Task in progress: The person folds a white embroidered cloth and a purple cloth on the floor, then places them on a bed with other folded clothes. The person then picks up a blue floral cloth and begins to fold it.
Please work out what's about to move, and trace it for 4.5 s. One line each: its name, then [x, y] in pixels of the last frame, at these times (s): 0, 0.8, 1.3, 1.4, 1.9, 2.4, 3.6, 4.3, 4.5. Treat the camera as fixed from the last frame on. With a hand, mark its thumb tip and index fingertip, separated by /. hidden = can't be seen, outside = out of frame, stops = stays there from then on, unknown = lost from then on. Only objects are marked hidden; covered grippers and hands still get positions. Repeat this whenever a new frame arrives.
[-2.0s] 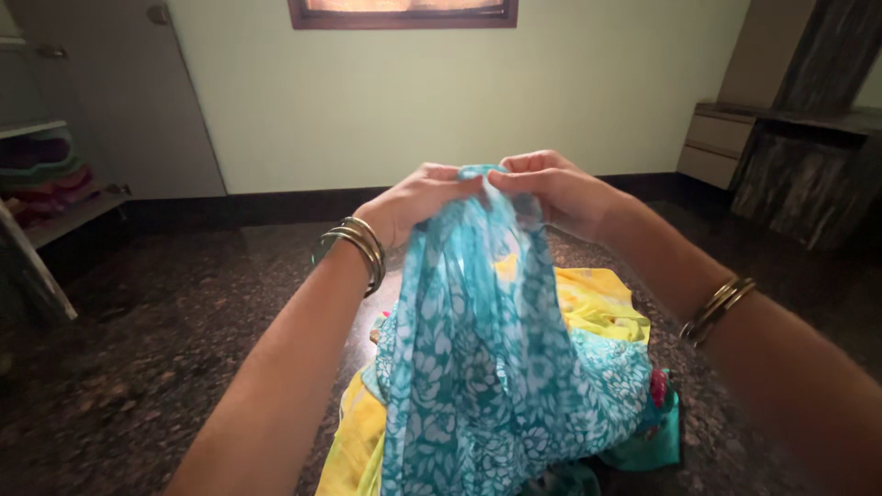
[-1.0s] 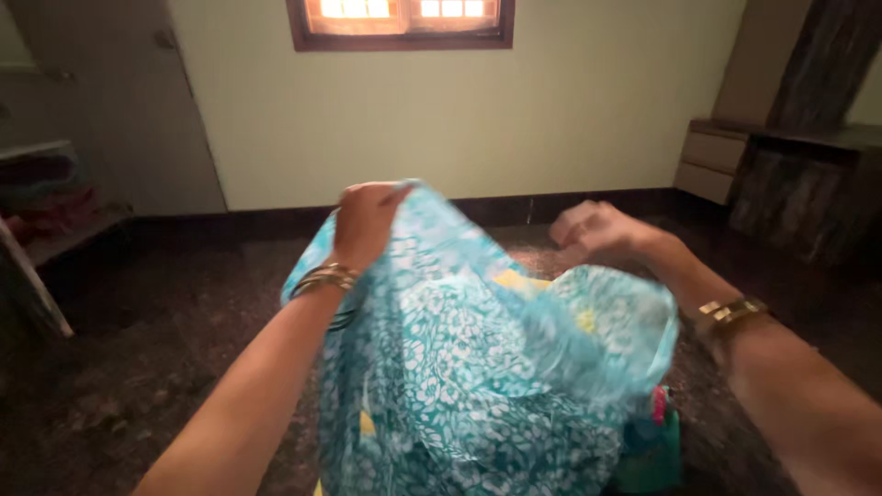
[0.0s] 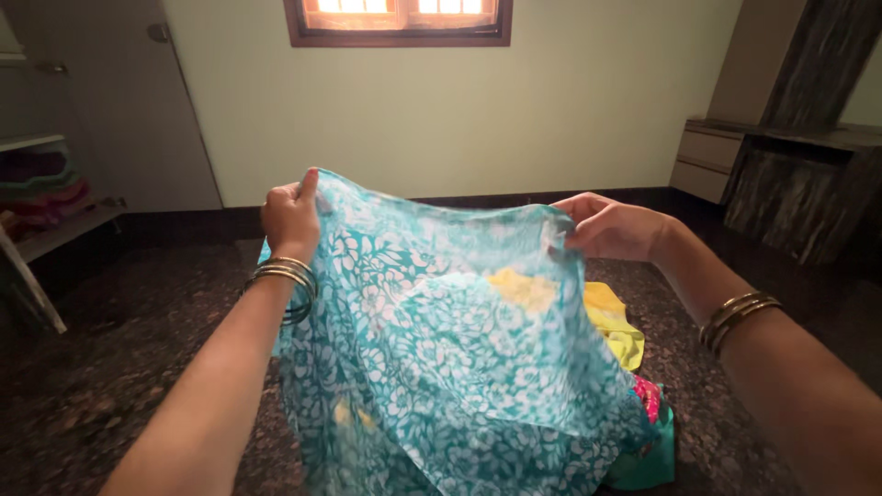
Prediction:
blue floral cloth: [455, 351] [450, 365] [490, 368] [489, 369] [447, 354] [432, 349] [466, 331] [470, 373] [479, 383]
left hand: [316, 168]/[315, 202] [311, 184]/[322, 181] [495, 198]/[497, 220] [484, 197]/[487, 220] [212, 211]/[220, 225] [205, 190]/[217, 209] [325, 125]/[319, 159] [471, 200]/[485, 199] [489, 208]/[502, 211]
right hand: [571, 242]/[536, 233] [549, 198]/[546, 204] [489, 177]/[480, 182] [483, 178]/[479, 187] [614, 280]/[599, 283] [668, 176]/[675, 164] [642, 229]/[640, 224] [451, 163]/[456, 172] [446, 170]/[462, 171]

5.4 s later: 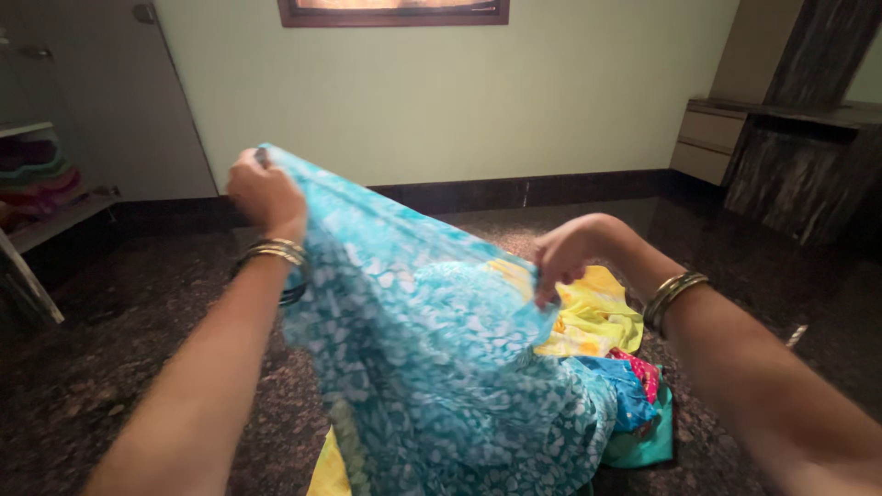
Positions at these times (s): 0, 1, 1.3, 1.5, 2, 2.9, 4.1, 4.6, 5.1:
blue floral cloth: [434, 351] [402, 369] [438, 374] [459, 368] [405, 340] [437, 356] [445, 339] [426, 370] [459, 363]
left hand: [260, 150]/[263, 156] [186, 204]/[196, 207] [360, 172]/[374, 172] [477, 210]/[479, 220] [190, 212]/[193, 221] [382, 175]/[379, 180] [333, 172]/[325, 184] [286, 174]/[278, 200] [434, 191]/[421, 198]
right hand: [543, 304]/[549, 305] [568, 168]/[559, 181] [485, 187]/[489, 196] [425, 197]/[450, 213] [557, 274]/[541, 263] [494, 213]/[485, 193] [528, 199]/[520, 203] [549, 281]/[551, 277] [443, 214]/[446, 196]

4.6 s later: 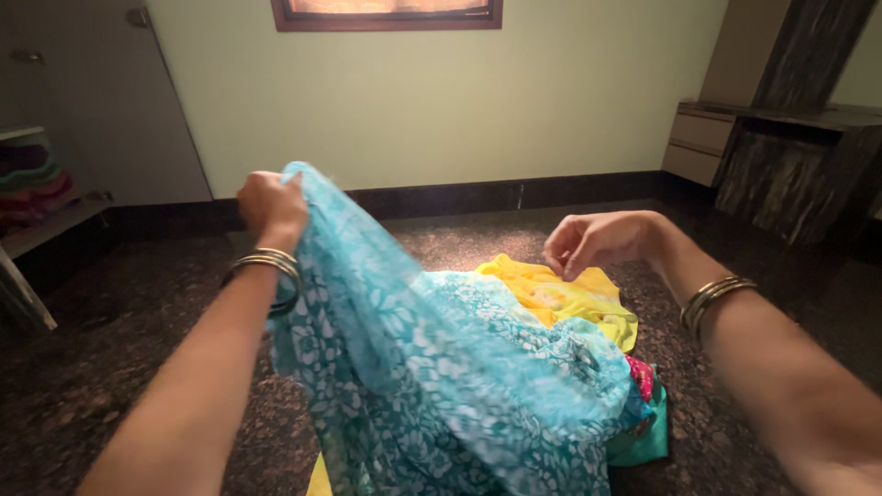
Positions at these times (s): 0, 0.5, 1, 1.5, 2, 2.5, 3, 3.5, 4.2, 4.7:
blue floral cloth: [434, 369] [467, 364] [469, 343] [437, 345] [452, 359] [477, 364] [412, 372] [294, 359] [483, 353] [484, 353]
left hand: [300, 171]/[291, 197] [447, 191]/[433, 197] [410, 133]/[397, 142] [253, 179]/[250, 195] [312, 192]/[326, 168] [419, 198]/[420, 211] [132, 243]/[135, 242] outside [457, 178]/[452, 180] [354, 178]/[351, 187]
right hand: [560, 283]/[562, 279] [455, 214]/[459, 196] [519, 212]/[517, 207] [544, 258]/[535, 259] [548, 157]/[544, 164] [457, 212]/[461, 206] [622, 307]/[635, 292] [499, 205]/[493, 201] [475, 202]/[470, 198] [563, 276]/[529, 262]

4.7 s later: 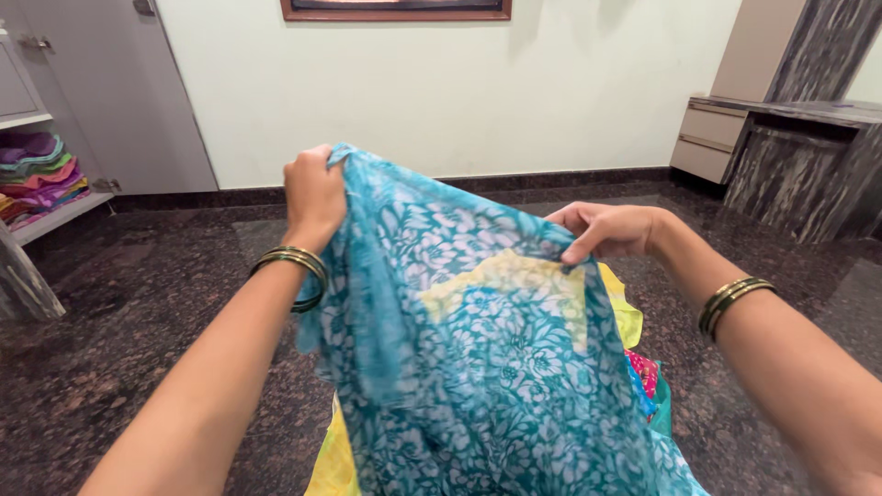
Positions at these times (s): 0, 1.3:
blue floral cloth: [475, 344] [446, 323]
left hand: [337, 154]/[334, 163] [294, 143]/[286, 165]
right hand: [563, 264]/[528, 247] [544, 183]/[531, 184]

